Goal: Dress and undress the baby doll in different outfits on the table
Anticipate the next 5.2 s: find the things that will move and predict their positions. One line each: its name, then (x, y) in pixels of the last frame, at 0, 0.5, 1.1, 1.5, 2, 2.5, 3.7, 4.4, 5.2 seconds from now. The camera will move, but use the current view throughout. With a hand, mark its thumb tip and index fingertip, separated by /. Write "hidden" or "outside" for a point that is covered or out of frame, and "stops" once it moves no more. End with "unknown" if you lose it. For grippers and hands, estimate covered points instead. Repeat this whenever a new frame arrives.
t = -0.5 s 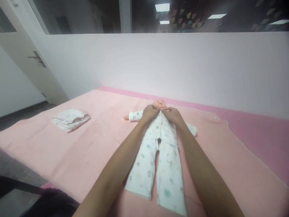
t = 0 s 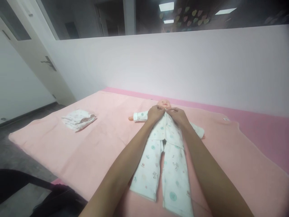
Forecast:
white printed baby pants: (162, 169) (162, 169) (162, 169) (162, 169) (162, 169) (162, 169) (162, 169) (162, 169) (164, 157)
left hand: (164, 109)/(163, 111) (165, 110)/(164, 110) (164, 109)/(164, 110) (164, 109)/(164, 109) (163, 108)/(162, 110) (164, 108)/(162, 110) (163, 138)/(158, 130) (122, 125)/(120, 129) (162, 128)/(153, 124)
right hand: (167, 111)/(168, 111) (166, 111)/(167, 113) (166, 111)/(167, 112) (167, 110)/(167, 110) (167, 111)/(167, 110) (167, 110)/(168, 111) (169, 139)/(174, 137) (216, 149)/(220, 152) (173, 131)/(180, 130)

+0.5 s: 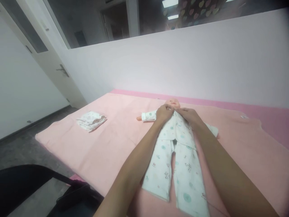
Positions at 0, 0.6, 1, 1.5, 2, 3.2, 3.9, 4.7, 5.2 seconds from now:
white printed baby shirt: (175, 125) (173, 124) (168, 124) stops
white printed baby pants: (173, 169) (173, 169) (173, 169) (173, 169) (173, 169) (173, 169) (173, 169) (175, 156) (175, 169)
left hand: (173, 109)/(172, 109) (173, 108)/(172, 108) (173, 107)/(172, 108) (172, 107)/(171, 109) (172, 107)/(171, 109) (173, 137)/(167, 129) (130, 125)/(129, 129) (171, 127)/(162, 123) (167, 151)/(157, 139)
right hand: (174, 110)/(176, 112) (175, 109)/(176, 110) (175, 109)/(176, 109) (176, 109)/(176, 109) (175, 108)/(177, 109) (179, 139)/(185, 136) (233, 149)/(237, 153) (183, 130)/(191, 129) (185, 156)/(187, 142)

